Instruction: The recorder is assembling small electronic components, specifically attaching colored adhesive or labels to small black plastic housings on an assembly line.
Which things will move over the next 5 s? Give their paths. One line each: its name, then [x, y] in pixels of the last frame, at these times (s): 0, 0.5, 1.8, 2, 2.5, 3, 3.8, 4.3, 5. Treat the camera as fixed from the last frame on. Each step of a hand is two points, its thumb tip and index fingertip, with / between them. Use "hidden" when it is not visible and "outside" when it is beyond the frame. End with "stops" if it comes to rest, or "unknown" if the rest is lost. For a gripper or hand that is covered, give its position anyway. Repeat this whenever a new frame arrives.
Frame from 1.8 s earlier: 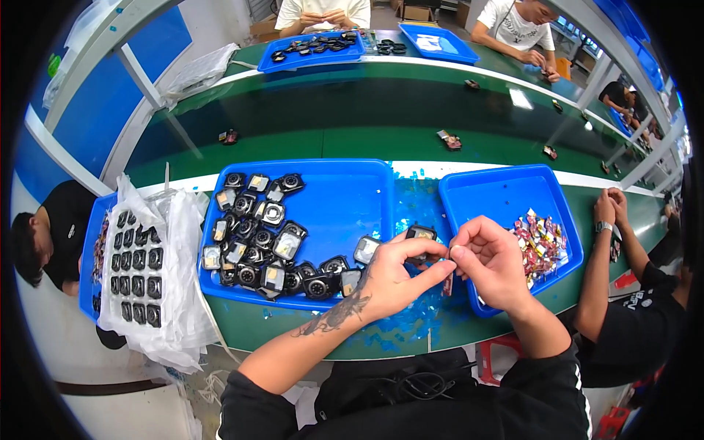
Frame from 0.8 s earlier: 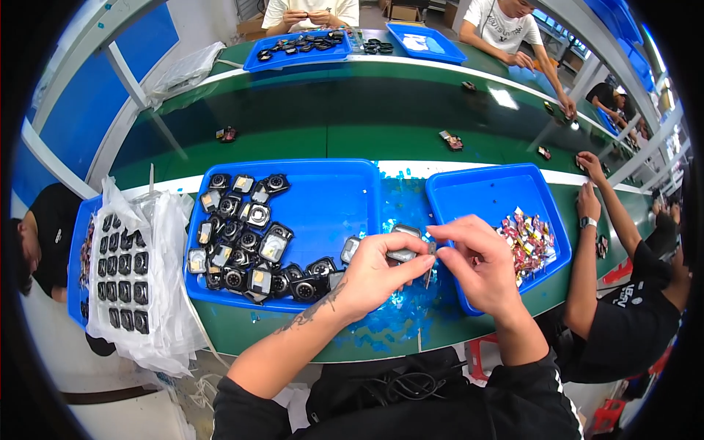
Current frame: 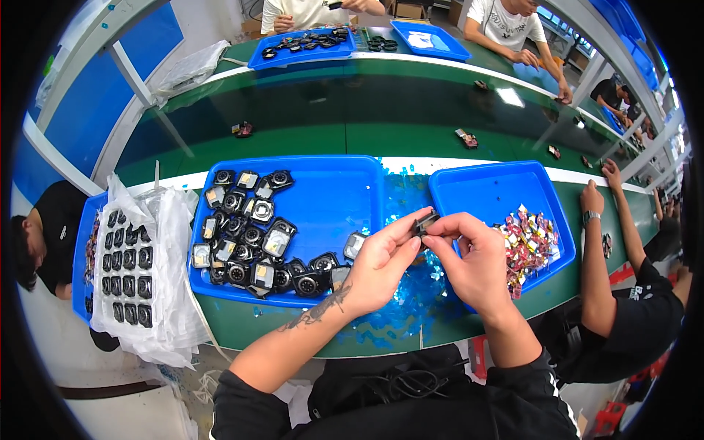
black plastic housing: [425, 222] [429, 225] [425, 237] [427, 249] [434, 240] [433, 236] [411, 136] [443, 134] [443, 134]
red circuit board with battery: [424, 246] [429, 253] [440, 248] [440, 244] [436, 240] [437, 238] [416, 137] [446, 139] [446, 139]
left hand: [418, 240]/[427, 212] [421, 247]/[432, 214] [428, 259]/[433, 245] [429, 260]/[435, 247] [427, 258]/[436, 220] [431, 258]/[431, 214] [448, 293]/[476, 281] [411, 282]/[390, 260] [401, 305]/[404, 296]
right hand: [431, 240]/[434, 228] [429, 240]/[433, 239] [453, 255]/[452, 248] [445, 252]/[454, 235] [440, 251]/[456, 225] [437, 252]/[447, 223] [415, 145]/[428, 130] [305, 224]/[304, 217] [291, 196]/[293, 193]

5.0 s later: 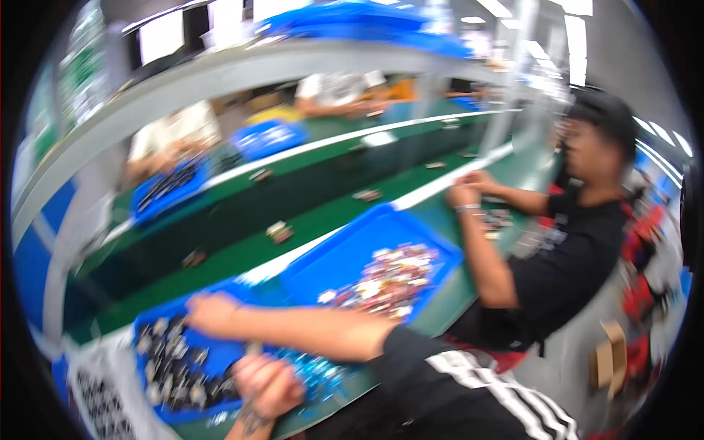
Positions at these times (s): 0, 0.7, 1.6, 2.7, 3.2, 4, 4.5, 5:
black plastic housing: hidden [245, 319] [236, 325] [278, 332] [273, 332] [276, 317] [279, 318] [262, 313]
red circuit board with battery: hidden hidden [358, 279] [304, 334] [301, 338] [289, 330] [294, 338] [294, 331]
left hand: [296, 378]/[289, 371] [232, 307]/[241, 303] [264, 320]/[258, 313] [311, 341]/[308, 337] [305, 338]/[307, 337] [296, 329]/[288, 300] [296, 335]/[289, 303] [281, 334]/[281, 308]
right hand: [199, 324]/[201, 321] [319, 243]/[313, 233] [364, 276]/[364, 266] [311, 334]/[310, 322] [319, 320]/[305, 310] [299, 319]/[294, 310] [299, 323]/[300, 317] [309, 336]/[312, 325]

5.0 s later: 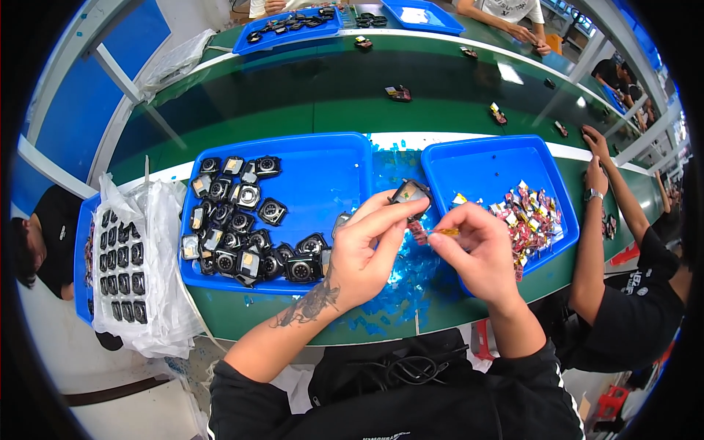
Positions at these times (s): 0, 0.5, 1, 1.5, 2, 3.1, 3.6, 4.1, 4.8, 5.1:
black plastic housing: [410, 197] [413, 228] [424, 231] [420, 231] [426, 228] [396, 106] [468, 101] stops
red circuit board with battery: [422, 232] [429, 253] [438, 249] [432, 235] [431, 231] [401, 107] [474, 106] stops
blue tray of circuit boards: [499, 206] [499, 206] [499, 206] [499, 206] [499, 206] [499, 206] [499, 206] [499, 206] [493, 206] [494, 220]
left hand: [399, 229]/[417, 197] [413, 243]/[424, 229] [419, 258]/[424, 244] [422, 250]/[429, 231] [425, 248]/[424, 202] unknown
right hand: [430, 244]/[440, 233] [442, 246]/[448, 226] [449, 246]/[453, 243] [435, 248]/[449, 227] [434, 241]/[452, 214] [405, 112]/[418, 92] [234, 247]/[221, 215] [313, 215]/[292, 172] [490, 230]/[496, 186] [491, 238]/[484, 198]

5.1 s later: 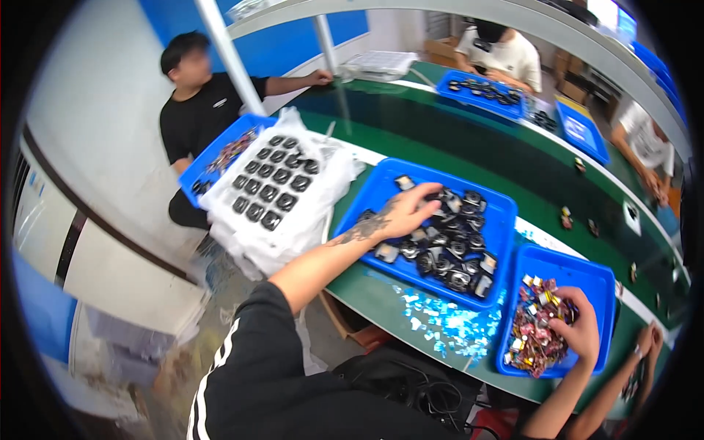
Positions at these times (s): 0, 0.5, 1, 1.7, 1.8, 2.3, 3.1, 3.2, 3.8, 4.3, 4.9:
black plastic housing: hidden hidden [480, 258] [497, 259] [489, 259] [484, 272] [484, 260] [483, 258] [478, 244] [505, 271] [494, 260]
red circuit board with battery: hidden hidden [541, 286] [550, 277] [543, 272] [505, 283] [506, 273] [506, 270] [503, 253] [531, 278] [496, 308]
left hand: [435, 208]/[436, 188] [396, 258]/[407, 216] [468, 282]/[480, 258] [497, 257]/[507, 235] [503, 270]/[519, 253] [500, 284]/[499, 276] [505, 272]/[501, 270] [506, 268]/[502, 266] [501, 252]/[499, 254] [510, 269]/[522, 251] [497, 265]/[501, 253]
right hand: [547, 325]/[557, 292] [567, 295]/[570, 288] [548, 293]/[552, 282] [559, 266]/[560, 259] [551, 261]/[551, 251] [511, 277]/[516, 262] [507, 304]/[509, 300] [504, 309]/[506, 304] [508, 291]/[509, 289] [546, 275]/[548, 269] [505, 305]/[510, 296]

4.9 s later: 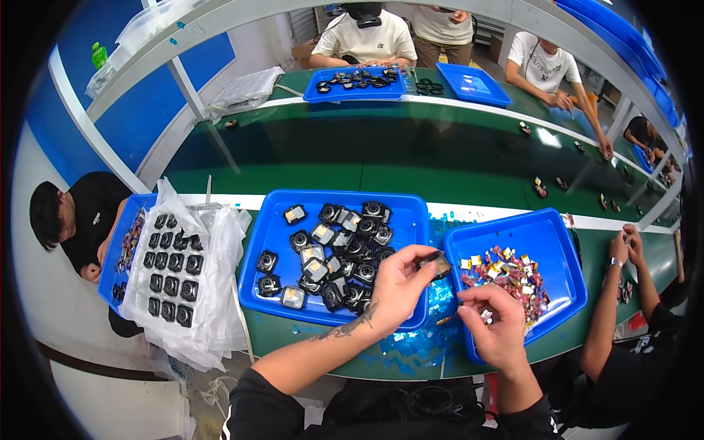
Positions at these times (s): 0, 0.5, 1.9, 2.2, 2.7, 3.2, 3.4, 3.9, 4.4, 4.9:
black plastic housing: [433, 265] [457, 274] [469, 293] [470, 286] [466, 277] [457, 288] [459, 292] [466, 286] stops
red circuit board with battery: [453, 316] [460, 295] [465, 313] [469, 311] [470, 296] [469, 303] [467, 303] [466, 297] [467, 296] [466, 291]
left hand: [438, 269]/[438, 255] [451, 286]/[456, 260] [453, 305]/[466, 281] [452, 295]/[468, 274] [451, 294]/[468, 263] [454, 305]/[458, 297] [456, 312]/[462, 300] [458, 306]/[472, 284] [454, 307]/[471, 282] [458, 304]/[471, 275]
right hand: [461, 309]/[463, 299] [470, 286]/[473, 280] [470, 301]/[490, 299] [467, 291]/[486, 277] [480, 304]/[483, 294] [480, 303]/[481, 299] [470, 310]/[478, 291] [473, 299]/[490, 289] [474, 299]/[494, 302] [468, 297]/[483, 278]

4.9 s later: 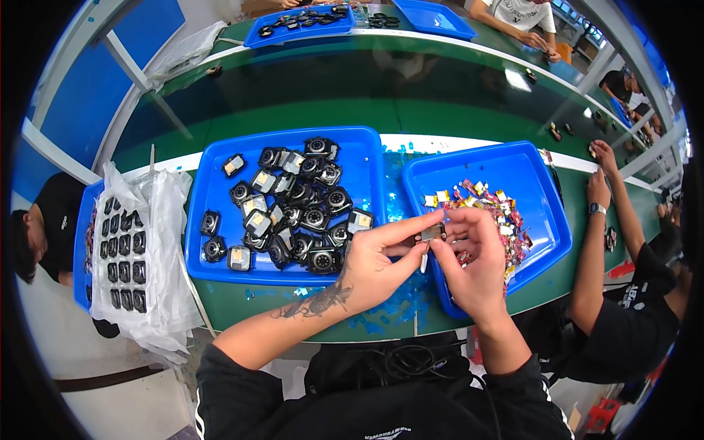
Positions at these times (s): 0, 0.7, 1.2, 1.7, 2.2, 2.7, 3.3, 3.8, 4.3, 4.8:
black plastic housing: [432, 231] [420, 118] [445, 111] stops
red circuit board with battery: [432, 234] [426, 121] [451, 113] stops
black plastic housing: hidden hidden [343, 177] [413, 228] [391, 227] [388, 202] [410, 217] [409, 222] [386, 210] [360, 194]
red circuit board with battery: hidden hidden hidden hidden hidden [519, 206] [437, 242] [438, 241] [424, 225] [392, 196]
left hand: [424, 250]/[436, 214] [334, 219]/[349, 199] [345, 175]/[340, 178] [407, 246]/[413, 215] [391, 218]/[401, 202] [395, 207]/[399, 181] [440, 260]/[435, 234] [429, 251]/[428, 246] [416, 223]/[418, 224] [390, 194]/[389, 196]
right hand: [435, 241]/[451, 218] [425, 120]/[434, 116] [466, 123]/[464, 117] [428, 226]/[427, 209] [449, 228]/[456, 220] [530, 211]/[530, 205] [445, 233]/[446, 225] [445, 232]/[447, 224] [439, 251]/[441, 248] [434, 266]/[423, 253]

